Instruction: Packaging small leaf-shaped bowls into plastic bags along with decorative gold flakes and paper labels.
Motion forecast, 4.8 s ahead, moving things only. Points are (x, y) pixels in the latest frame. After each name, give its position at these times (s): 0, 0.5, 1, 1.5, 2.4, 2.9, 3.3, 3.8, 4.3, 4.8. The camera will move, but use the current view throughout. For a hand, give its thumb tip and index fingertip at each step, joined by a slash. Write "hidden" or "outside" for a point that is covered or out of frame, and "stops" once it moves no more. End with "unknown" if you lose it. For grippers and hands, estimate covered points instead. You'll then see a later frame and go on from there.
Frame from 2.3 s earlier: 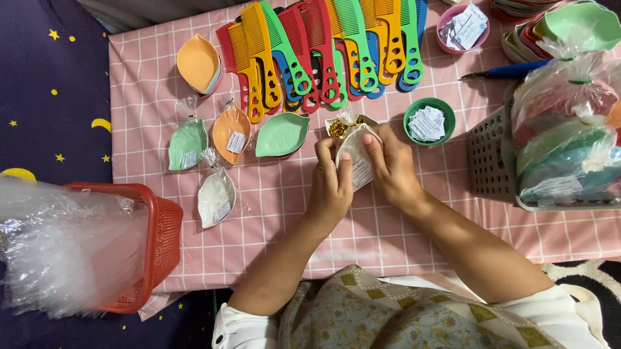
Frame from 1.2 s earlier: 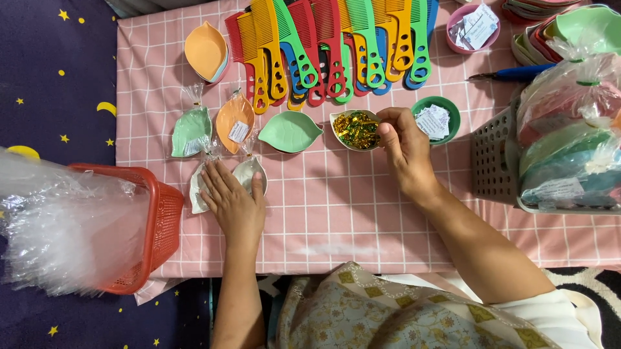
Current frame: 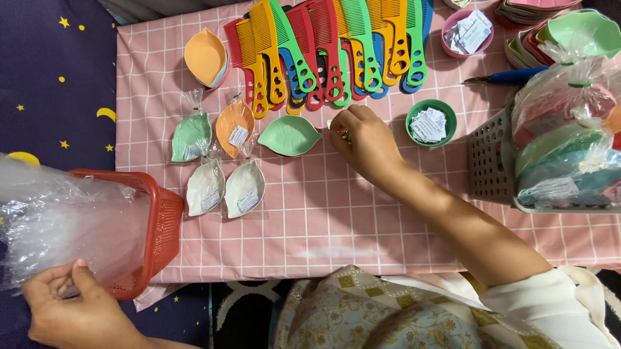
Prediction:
green leaf-shaped bowl: (289, 136) (284, 135) (337, 104) (351, 109) (338, 143) (360, 177) (359, 166) (361, 157) (347, 154) (349, 154)
clear plastic bag: hidden hidden (304, 197) (333, 182) (343, 176) (339, 233) (327, 208) (343, 192) (346, 179) (347, 177)
left hand: (80, 264)/(69, 271) (67, 286)/(47, 294) (279, 178)/(278, 175) (324, 165)/(324, 161) (342, 166)/(336, 160) (319, 198)/(322, 192) (323, 168)/(327, 167) (345, 176)/(349, 159) (331, 150)/(334, 137) (325, 141)/(329, 137)
right hand: (330, 132)/(335, 129) (316, 127)/(318, 125) (372, 86)/(368, 80) (375, 79)/(371, 78) (349, 117)/(349, 116) (373, 151)/(370, 146) (373, 137)/(368, 134) (379, 128)/(374, 125) (363, 142)/(369, 133) (371, 134)/(375, 124)

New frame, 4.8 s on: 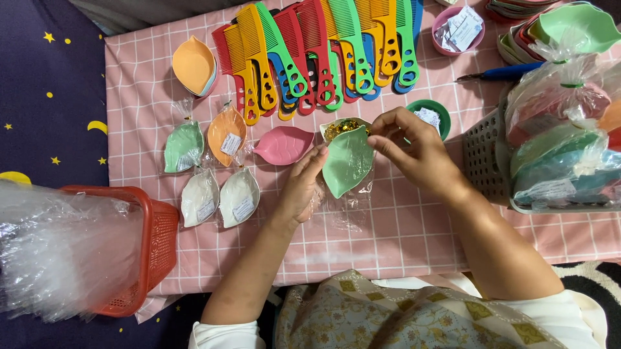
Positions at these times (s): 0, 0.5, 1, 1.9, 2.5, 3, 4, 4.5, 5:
green leaf-shaped bowl: (347, 162) (354, 166) (332, 156) (345, 166) (359, 180) (357, 177) (345, 177) (346, 175) (356, 184)
clear plastic bag: (346, 184) (351, 181) (338, 169) (345, 171) (354, 186) (353, 183) (346, 167) (345, 164) (353, 177)
small white paper label: hidden hidden hidden (412, 104) (372, 145) (350, 175) (342, 175) (341, 172) (350, 181)
left hand: (323, 148)/(326, 143) (333, 164)/(337, 140) (313, 160)/(319, 142) (316, 167)/(323, 147) (343, 175)/(352, 154) (337, 172)/(347, 153) (325, 165)/(337, 137) (321, 155)/(340, 140) (335, 161)/(335, 155)
right hand: (368, 141)/(372, 131) (373, 132)/(378, 132) (430, 109)/(427, 105) (423, 106)/(415, 90) (378, 138)/(375, 131) (371, 146)/(373, 142) (380, 138)/(373, 126) (376, 131)/(370, 133) (350, 163)/(357, 135)

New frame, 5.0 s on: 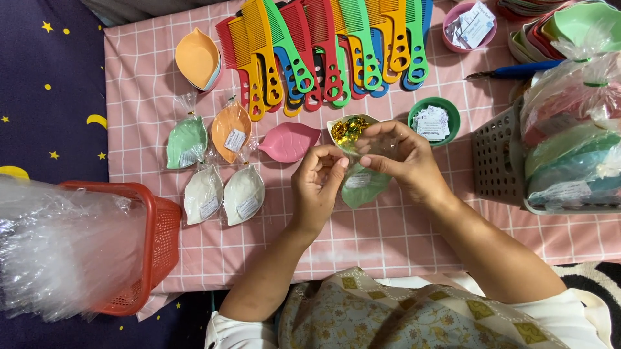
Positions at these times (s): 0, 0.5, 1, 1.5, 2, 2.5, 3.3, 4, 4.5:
green leaf-shaped bowl: (364, 183) (368, 183) (369, 190) (369, 191) (370, 189) (372, 188) (377, 184) stops
clear plastic bag: (361, 175) (365, 178) (368, 188) (367, 187) (369, 187) (371, 187) (377, 183) stops
small white paper label: (358, 180) (363, 182) (363, 193) (363, 192) (365, 190) (368, 188) hidden hidden hidden
left hand: (343, 159)/(343, 154) (341, 162)/(339, 161) (348, 165)/(347, 162) (342, 169)/(344, 160) (346, 162)/(349, 160) (354, 166)/(353, 160) (364, 161)/(360, 156) (354, 163)/(354, 161) (360, 160)/(363, 158)
right hand: (358, 161)/(366, 133) (356, 173)/(359, 157) (357, 172)/(353, 159) (361, 169)/(357, 158) (363, 164)/(353, 157) (361, 164)/(354, 156) (365, 156)/(359, 149) (371, 161)/(365, 149) (370, 160)/(363, 157)

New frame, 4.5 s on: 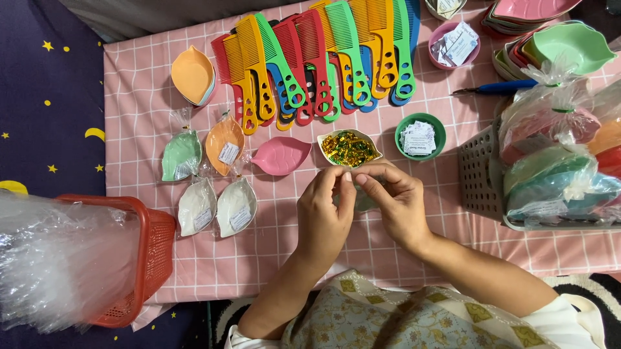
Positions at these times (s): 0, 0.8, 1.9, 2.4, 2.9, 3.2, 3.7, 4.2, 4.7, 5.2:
green leaf-shaped bowl: (361, 197) (364, 196) (361, 198) (361, 200) (359, 201) (360, 203) (358, 200) (361, 220) (304, 187) (304, 189)
clear plastic bag: (361, 196) (364, 194) (361, 195) (361, 198) (358, 198) (359, 202) (358, 198) (361, 219) (307, 188) (308, 190)
small white paper label: hidden hidden hidden hidden hidden hidden hidden (358, 229) (306, 204) (304, 208)
left hand: (346, 176)/(349, 175) (358, 181)/(353, 179) (351, 181)/(350, 184) (348, 178)/(353, 183) (344, 176)/(347, 183) (343, 177)/(345, 186) (344, 178)/(353, 167) (365, 193)/(373, 190) (286, 153)/(298, 149) (291, 151)/(303, 149)
right hand: (355, 176)/(349, 173) (371, 167)/(352, 174) (366, 176)/(360, 176) (362, 177)/(355, 181) (362, 174)/(353, 173) (358, 181)/(355, 175) (360, 178)/(363, 176) (360, 181)/(363, 175) (380, 139)/(377, 130) (359, 142)/(358, 138)

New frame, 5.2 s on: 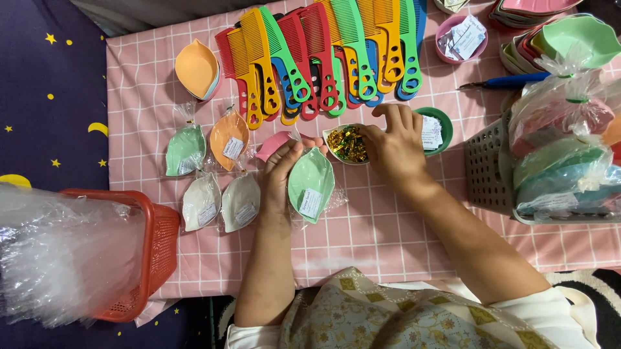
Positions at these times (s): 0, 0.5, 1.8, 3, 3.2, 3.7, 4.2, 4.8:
green leaf-shaped bowl: (310, 184) (312, 184) (323, 190) (350, 220) (359, 227) (377, 241) (417, 277) (416, 298)
clear plastic bag: (314, 185) (315, 184) (325, 189) (350, 218) (360, 226) (379, 241) (417, 277) (416, 296)
small white paper label: (310, 203) (312, 202) (318, 206) hidden hidden hidden (427, 294) (413, 319)
gold twist tie: hidden hidden (360, 135) (371, 188) (383, 192) (398, 214) (414, 238) (423, 251)
left hand: (298, 146)/(310, 144) (303, 145)/(313, 144) (322, 151)/(331, 152) (367, 194)/(371, 195) (374, 194)/(382, 198) (387, 216)/(394, 210) (411, 233)/(416, 235) (410, 246)/(421, 244)
right hand: (366, 137)/(365, 132) (369, 144)/(370, 140) (367, 140)/(365, 132) (383, 189)/(387, 193) (393, 192)/(396, 193) (431, 236)/(440, 238) (418, 250)/(424, 252) (431, 257)/(431, 263)

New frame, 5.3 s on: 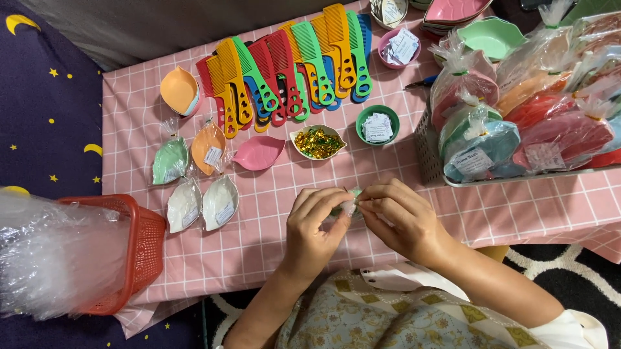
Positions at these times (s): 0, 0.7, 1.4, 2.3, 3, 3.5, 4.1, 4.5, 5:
green leaf-shaped bowl: (347, 205) (344, 201) (327, 162) (335, 176) (333, 174) (331, 176) (333, 186) (331, 194) (328, 189)
clear plastic bag: (347, 206) (343, 202) (328, 159) (334, 176) (332, 172) (331, 174) (333, 185) (331, 193) (328, 189)
small white paper label: hidden hidden hidden (339, 188) (336, 181) (333, 183) (336, 193) (331, 203) (328, 200)
gold twist tie: (355, 201) (347, 190) (331, 141) (323, 145) (322, 149) (321, 149) (326, 161) (323, 160) hidden
left hand: (346, 208)/(353, 195) (338, 192)/(346, 193) (320, 143)/(326, 137) (318, 143)/(319, 141) (317, 145)/(317, 143) (312, 141)/(317, 137) (324, 149)/(325, 151) stops
right hand: (355, 205)/(359, 209) (352, 184)/(348, 189) (335, 142)/(331, 141) (327, 148)/(326, 146) (322, 152)/(321, 150) (326, 153)/(324, 151) (326, 163)/(329, 163) (324, 162)/(325, 166) (329, 155)/(321, 158)

